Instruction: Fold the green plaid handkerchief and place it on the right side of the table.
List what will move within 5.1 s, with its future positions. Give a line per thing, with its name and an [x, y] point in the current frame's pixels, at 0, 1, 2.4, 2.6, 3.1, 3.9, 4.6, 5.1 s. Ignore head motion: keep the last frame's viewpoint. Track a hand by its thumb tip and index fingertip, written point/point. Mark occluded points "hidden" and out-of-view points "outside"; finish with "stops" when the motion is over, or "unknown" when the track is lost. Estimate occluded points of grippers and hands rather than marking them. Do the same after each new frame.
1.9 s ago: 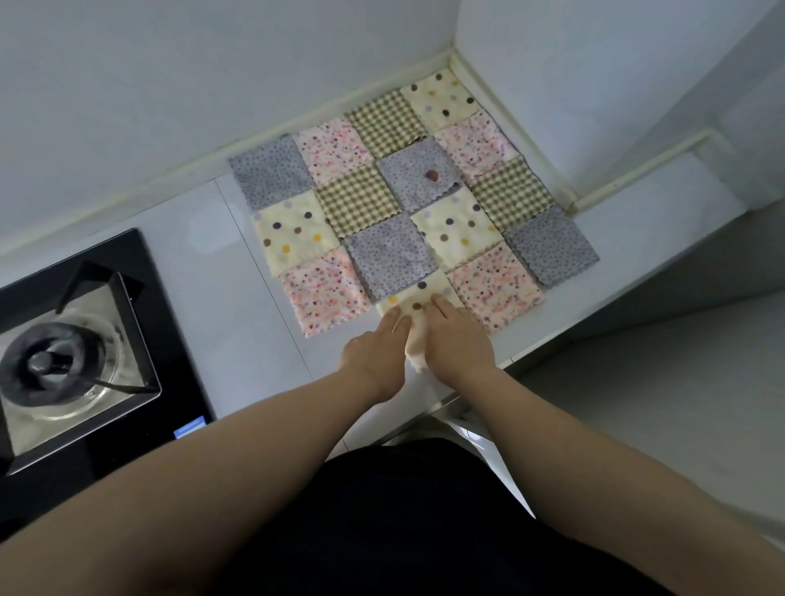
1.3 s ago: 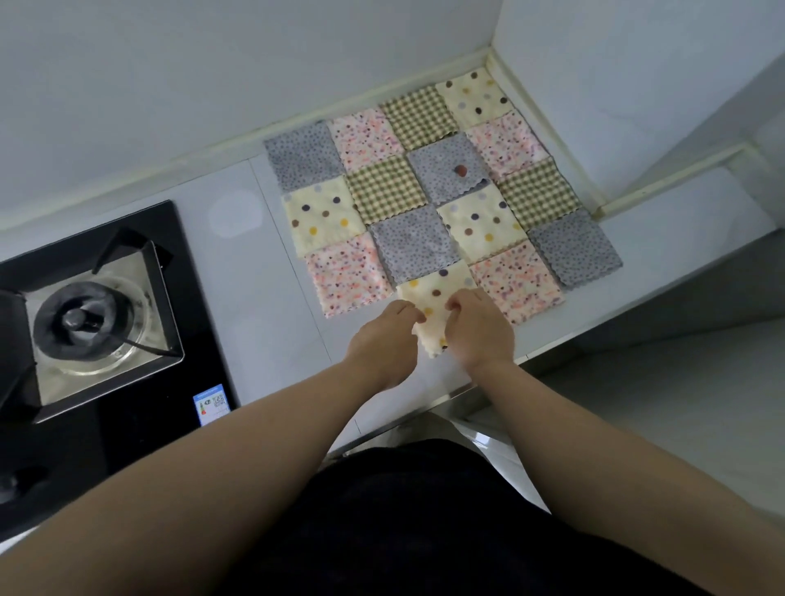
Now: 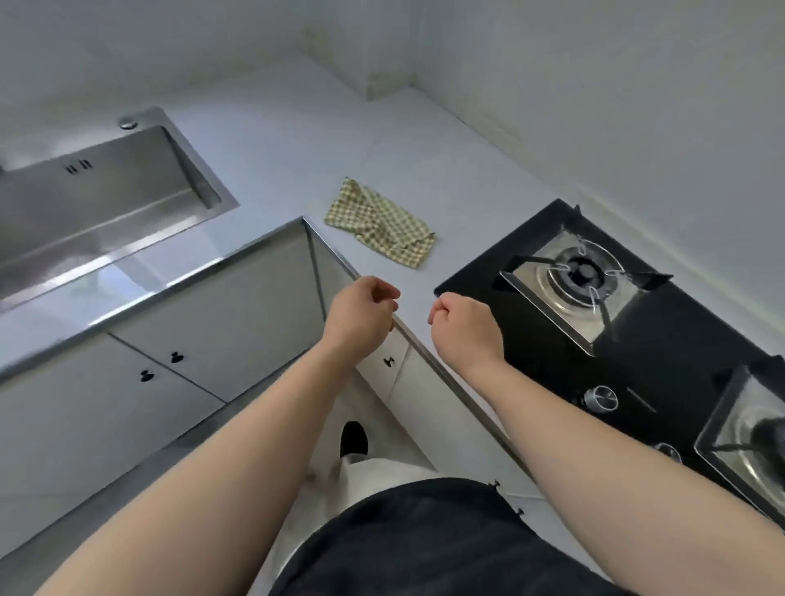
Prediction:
green plaid handkerchief: [380, 222] [374, 223] [356, 218] [366, 172] [368, 219] [386, 216] [390, 204] [388, 203]
left hand: [385, 301]/[398, 295] [359, 201]/[378, 186] [342, 148]/[344, 148] [343, 101]/[346, 101] [329, 199]/[330, 199] [352, 183]/[354, 182] [356, 167]/[360, 157] [355, 160]/[355, 162]
right hand: [446, 311]/[431, 324] [384, 215]/[400, 212] [424, 184]/[412, 186] [438, 155]/[425, 148] [403, 250]/[405, 242] [425, 219]/[427, 215] [436, 209]/[444, 195] [436, 202]/[441, 191]

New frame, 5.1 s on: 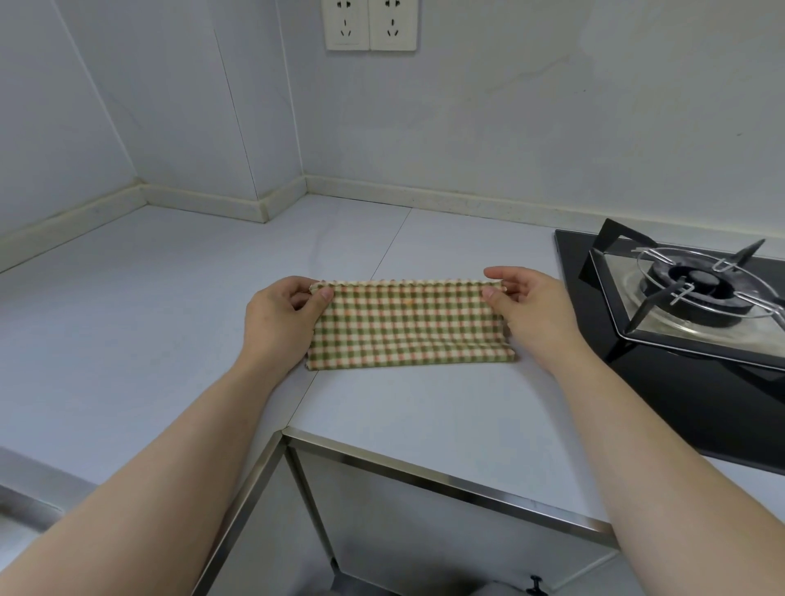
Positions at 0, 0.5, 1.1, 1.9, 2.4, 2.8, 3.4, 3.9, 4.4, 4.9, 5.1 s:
green plaid handkerchief: [410, 324] [412, 259] [416, 326] [429, 324] [437, 323] [467, 340] [410, 341] [408, 344] [408, 336] [402, 319] [405, 307]
left hand: [327, 286]/[326, 289] [320, 257]/[324, 261] [363, 307]/[366, 285] [384, 314]/[373, 289] [458, 342]/[426, 299] [464, 383]/[463, 306] [389, 321]/[415, 298] [387, 299]/[384, 285] [386, 276]/[390, 277] [385, 248]/[391, 234] [368, 243]/[372, 230]
right hand: [482, 287]/[484, 269] [500, 268]/[503, 246] [469, 292]/[466, 285] [479, 309]/[496, 291] [480, 295]/[489, 288] [470, 291]/[473, 254] [447, 310]/[447, 309] [439, 315]/[447, 319] [435, 318]/[456, 319] [437, 316]/[434, 331] [429, 299]/[440, 305]

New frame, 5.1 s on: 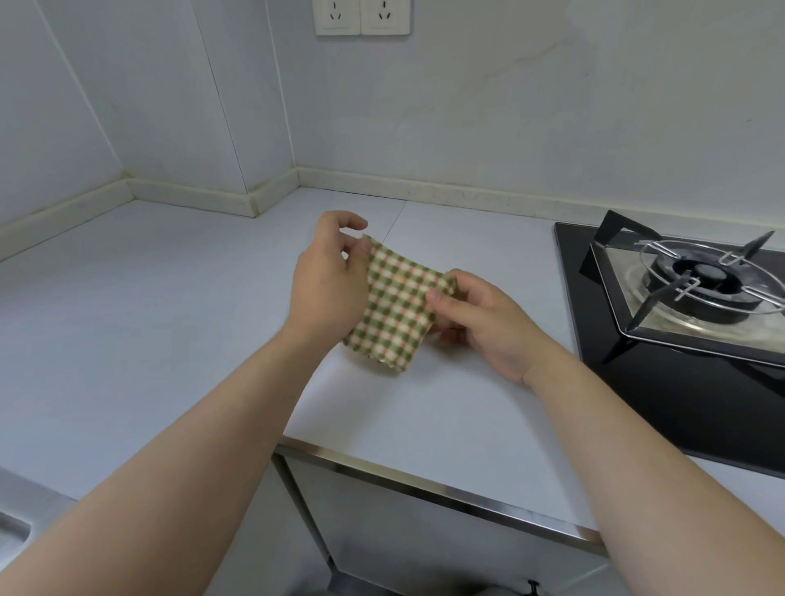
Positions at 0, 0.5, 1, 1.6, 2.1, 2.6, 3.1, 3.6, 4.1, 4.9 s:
green plaid handkerchief: [395, 305] [432, 308] [425, 310] [439, 319] hidden hidden hidden hidden outside outside
left hand: [356, 238]/[360, 224] [403, 249]/[381, 265] [379, 264]/[382, 297] [394, 272]/[401, 302] outside unknown
right hand: [419, 297]/[432, 303] [464, 253]/[446, 275] [472, 255]/[465, 289] [482, 276]/[472, 301] outside unknown

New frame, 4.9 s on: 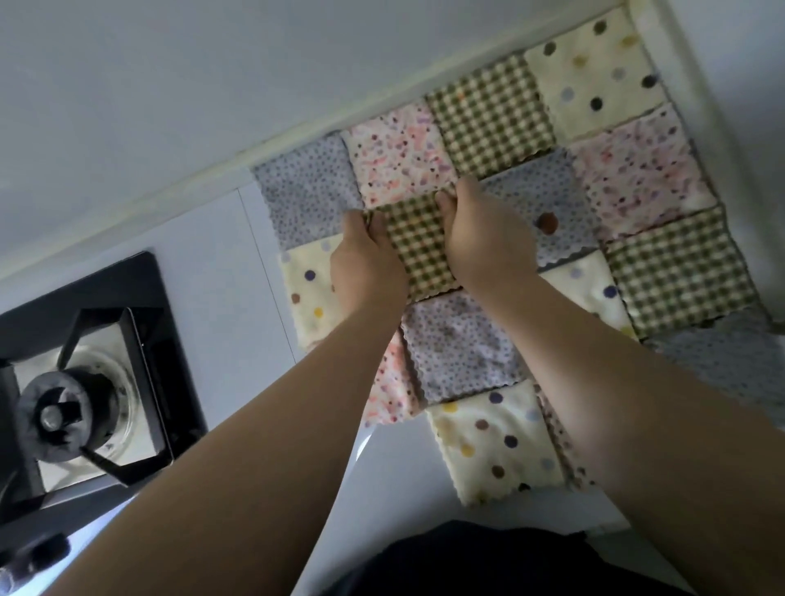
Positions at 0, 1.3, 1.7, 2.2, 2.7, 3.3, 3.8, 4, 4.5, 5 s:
green plaid handkerchief: [415, 247] [406, 244] [450, 222] [483, 118] [485, 107] [494, 112] [485, 108] stops
green plaid handkerchief: hidden [409, 250] [451, 228] [484, 124] [485, 113] hidden hidden hidden hidden hidden
green plaid handkerchief: [681, 272] [681, 272] [681, 272] [681, 272] [681, 272] [681, 272] [681, 272] [681, 272] [654, 263] [662, 220]
left hand: [368, 213]/[370, 234] [384, 229]/[391, 224] [405, 168]/[410, 202] [443, 109]/[440, 120] [455, 93]/[432, 103] [478, 130]/[473, 77] [578, 237]/[594, 219] [617, 308]/[642, 298] [603, 336]/[651, 294] [630, 267]/[628, 235]
right hand: [449, 190]/[464, 202] [432, 184]/[436, 189] [483, 163]/[501, 185] [530, 48]/[540, 74] [525, 42]/[541, 55] [526, 106]/[520, 52] [654, 170]/[639, 147] [734, 245]/[708, 236] [717, 269]/[720, 249] [710, 236]/[727, 220]

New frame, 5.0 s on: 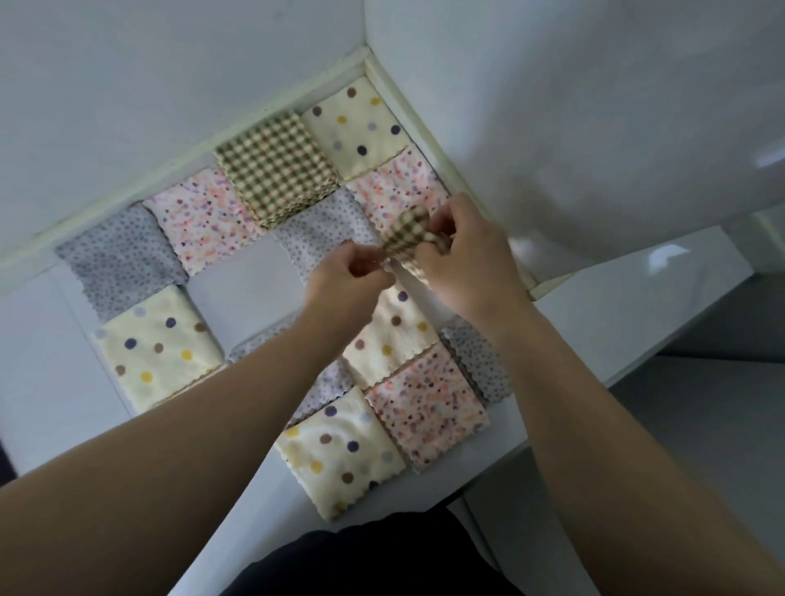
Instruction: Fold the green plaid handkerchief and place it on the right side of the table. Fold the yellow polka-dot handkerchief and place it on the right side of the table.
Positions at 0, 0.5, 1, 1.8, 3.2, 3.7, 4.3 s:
green plaid handkerchief: [410, 236] [315, 225] [268, 154] [277, 156] stops
yellow polka-dot handkerchief: [340, 453] [340, 453] [340, 453] [340, 453] [340, 453] [340, 460] [369, 357]
left hand: [391, 276]/[388, 252] [277, 208]/[280, 205] [220, 170]/[234, 150] [240, 177]/[236, 133] [330, 386]/[346, 378] [302, 448]/[315, 435] [341, 364]/[334, 359]
right hand: [427, 244]/[432, 230] [327, 178]/[322, 170] [296, 129]/[281, 105] [308, 143]/[287, 110] [382, 334]/[382, 332] [336, 415]/[339, 402] [375, 314]/[382, 305]

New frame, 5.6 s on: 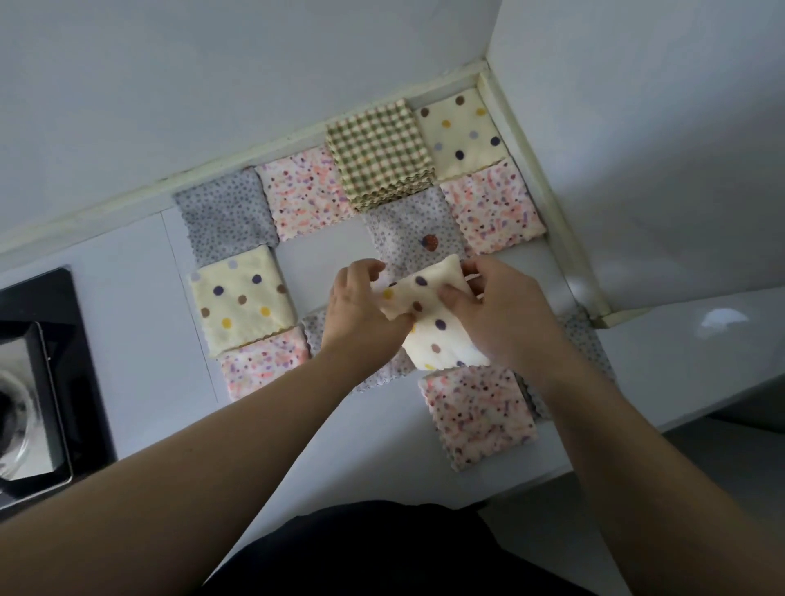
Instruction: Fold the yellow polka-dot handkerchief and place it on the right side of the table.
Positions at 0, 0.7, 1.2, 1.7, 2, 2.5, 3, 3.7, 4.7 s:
yellow polka-dot handkerchief: [433, 315] [250, 320] [237, 290] [238, 298] [226, 300] [253, 289] [326, 275] [423, 185] [455, 118]
yellow polka-dot handkerchief: [435, 321] [247, 326] [235, 294] [236, 302] [224, 305] [250, 293] [325, 281] [425, 188] [456, 119]
yellow polka-dot handkerchief: [242, 300] [242, 300] [237, 304] [233, 308] [231, 310] [259, 297] [330, 286] [425, 197] [455, 129]
left hand: [408, 309]/[382, 263] [201, 295]/[222, 313] [187, 268]/[199, 301] [193, 279]/[187, 295] [183, 287]/[189, 292] [194, 241]/[235, 255] [262, 209]/[281, 240] [368, 123]/[373, 162] [435, 104]/[403, 96]
right hand: [441, 283]/[449, 270] [262, 282]/[282, 288] [247, 252]/[267, 256] [239, 262]/[277, 261] [213, 269]/[244, 263] [256, 253]/[264, 236] [362, 207]/[362, 235] [468, 136]/[474, 136] [500, 139]/[490, 118]

